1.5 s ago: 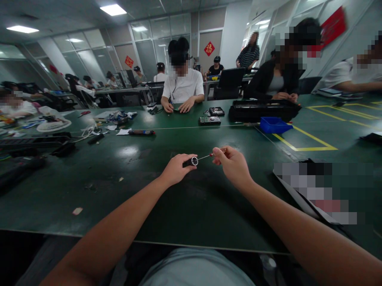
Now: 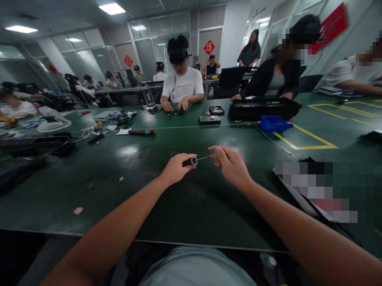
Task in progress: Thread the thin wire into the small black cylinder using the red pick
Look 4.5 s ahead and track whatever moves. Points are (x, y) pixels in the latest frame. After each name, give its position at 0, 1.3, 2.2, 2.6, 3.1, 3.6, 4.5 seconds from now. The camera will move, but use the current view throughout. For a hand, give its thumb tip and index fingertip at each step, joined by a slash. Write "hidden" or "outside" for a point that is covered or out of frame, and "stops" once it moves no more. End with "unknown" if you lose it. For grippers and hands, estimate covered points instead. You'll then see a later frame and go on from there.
right hand: (217, 148)/(208, 151) (221, 144)/(217, 152) (218, 148)/(214, 152) (217, 150)/(211, 152) (215, 148)/(213, 156) stops

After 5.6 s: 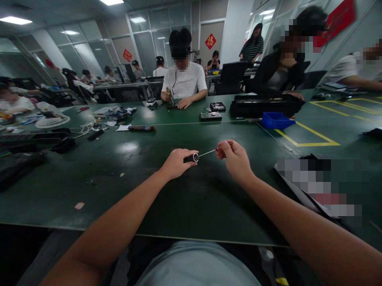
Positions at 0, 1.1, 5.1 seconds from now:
left hand: (197, 163)/(200, 153) (193, 147)/(193, 148) unknown
right hand: (222, 141)/(219, 146) (218, 144)/(215, 149) (214, 147)/(212, 152)

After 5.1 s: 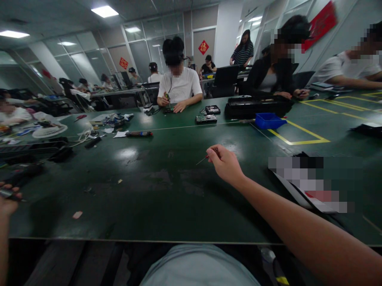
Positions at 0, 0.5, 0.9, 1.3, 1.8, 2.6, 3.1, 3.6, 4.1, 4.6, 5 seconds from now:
small black cylinder with silver rim: hidden hidden hidden (140, 154) (189, 162) (187, 161) (187, 161) stops
right hand: (208, 150)/(207, 154) (208, 150)/(207, 155) (207, 151)/(206, 155) (208, 150)/(207, 154) (209, 150)/(207, 154) (212, 148)/(209, 150) (209, 149)/(207, 151) (205, 152)/(213, 161) (206, 155)/(204, 156) (210, 147)/(207, 151) (215, 142)/(213, 150)

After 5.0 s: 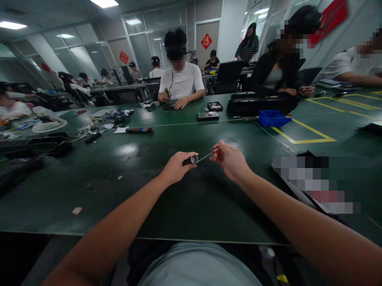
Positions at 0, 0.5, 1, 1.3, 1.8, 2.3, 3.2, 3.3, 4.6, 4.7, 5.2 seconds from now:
right hand: (219, 139)/(215, 148) (216, 142)/(212, 146) (211, 149)/(209, 150) (213, 146)/(208, 153) (214, 146)/(210, 143) (216, 142)/(213, 148) (212, 143)/(210, 152) (212, 144)/(211, 154) (213, 147)/(209, 150) (214, 146)/(209, 147) (214, 148)/(208, 147)

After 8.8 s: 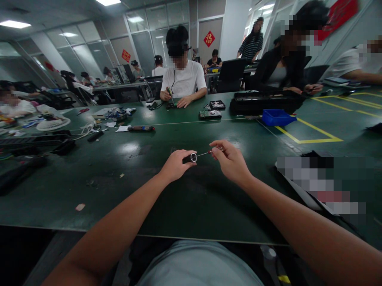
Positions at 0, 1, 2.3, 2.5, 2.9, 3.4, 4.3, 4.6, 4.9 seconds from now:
right hand: (214, 147)/(210, 148) (219, 140)/(216, 145) (218, 143)/(215, 143) (221, 139)/(217, 144) (221, 140)/(218, 145) (218, 141)/(215, 145) (214, 143)/(214, 149) (215, 146)/(210, 151) (215, 146)/(211, 142)

